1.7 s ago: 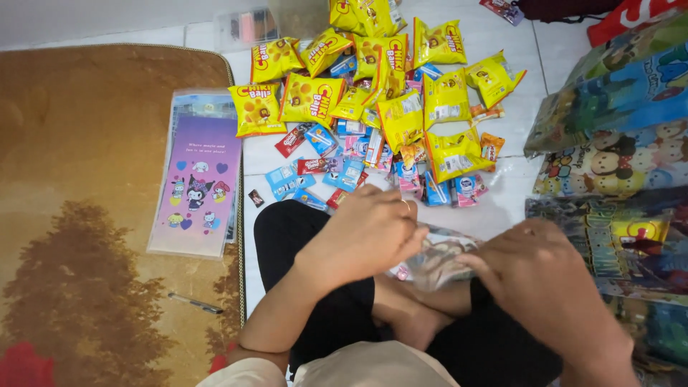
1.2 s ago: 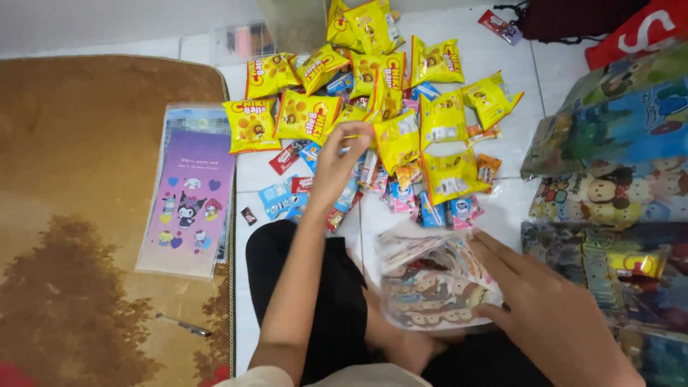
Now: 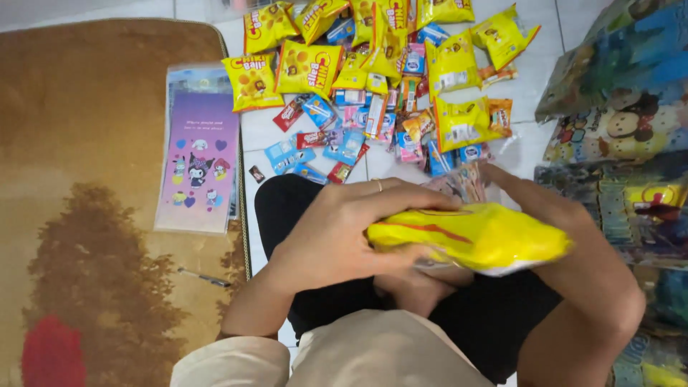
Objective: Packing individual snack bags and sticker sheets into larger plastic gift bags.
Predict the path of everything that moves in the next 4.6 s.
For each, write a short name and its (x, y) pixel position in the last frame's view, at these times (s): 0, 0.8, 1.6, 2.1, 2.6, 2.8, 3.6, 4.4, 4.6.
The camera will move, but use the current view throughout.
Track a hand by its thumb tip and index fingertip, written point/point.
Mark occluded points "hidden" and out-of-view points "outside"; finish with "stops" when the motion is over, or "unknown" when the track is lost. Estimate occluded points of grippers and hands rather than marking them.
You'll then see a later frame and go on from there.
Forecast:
Tsum Tsum cartoon gift bag: (460, 193) (453, 201) (435, 144) (436, 141) (498, 146) (648, 147) (596, 135) stops
yellow Chiki Balls snack bag: (473, 236) (431, 210) hidden hidden hidden hidden hidden hidden hidden
purple-pink Kuromi gift bag: (198, 163) (198, 163) (198, 163) (198, 163) (198, 163) (198, 163) (198, 163) (189, 165) (181, 174)
small blue cartoon-print packet: hidden (455, 239) (455, 239) (455, 239) (455, 239) (455, 239) (455, 239) (445, 235) (453, 223)
left hand: (424, 248)/(446, 206) (408, 230)/(407, 203) (395, 207)/(383, 162) (409, 200)/(401, 170) (379, 163)/(383, 163) (361, 154)/(366, 151) (335, 153)/(334, 146) (224, 187)/(224, 171) (215, 180)/(214, 176)
right hand: (499, 233)/(485, 174) (513, 228)/(501, 183) (421, 200)/(438, 183) (423, 197)/(435, 186) (467, 198)/(479, 197) (560, 177)/(577, 179) (519, 203)/(539, 200) (457, 233)/(470, 210) (471, 209)/(483, 208)

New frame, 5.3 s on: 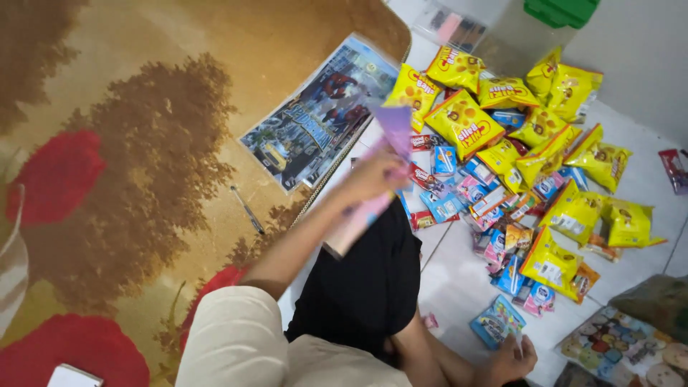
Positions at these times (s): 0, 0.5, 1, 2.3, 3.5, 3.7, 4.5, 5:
purple-pink Kuromi gift bag: (374, 183) (470, 331) (554, 339) (517, 279) (527, 288) (516, 282) (528, 289) (526, 278)
pink and blue milk carton: hidden hidden hidden (488, 197) (488, 197) (488, 197) (485, 215) (537, 289)
small blue cartoon-print packet: (498, 324) (512, 325) stops
left hand: (410, 184)/(408, 181) (478, 358)/(473, 347) (533, 284)/(531, 270) (460, 287)/(461, 271) (460, 294)/(499, 293) (474, 293)/(501, 284) (470, 230)/(492, 203) (524, 297)/(537, 253)
right hand: (517, 335)/(525, 338) (476, 324)/(487, 314) (539, 344)/(545, 340) (476, 319)/(489, 337) (494, 323)/(499, 324) (490, 337)/(503, 318) (497, 341)/(523, 324) (476, 325)/(500, 306)

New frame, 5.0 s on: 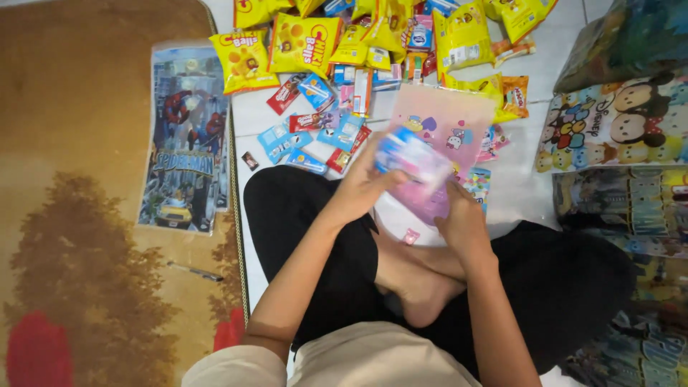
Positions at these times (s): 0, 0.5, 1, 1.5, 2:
purple-pink Kuromi gift bag: (439, 145) (436, 163) (425, 156) stops
pink and blue milk carton: (412, 163) (427, 209) (413, 197) (402, 194) (402, 196)
red Good Time snack packet: (306, 123) (306, 123) (306, 123) (298, 123) (324, 137)
left hand: (408, 179)/(399, 127) (408, 186)/(417, 181) (396, 207)/(396, 187) (333, 122)/(332, 114) (347, 144)/(342, 132)

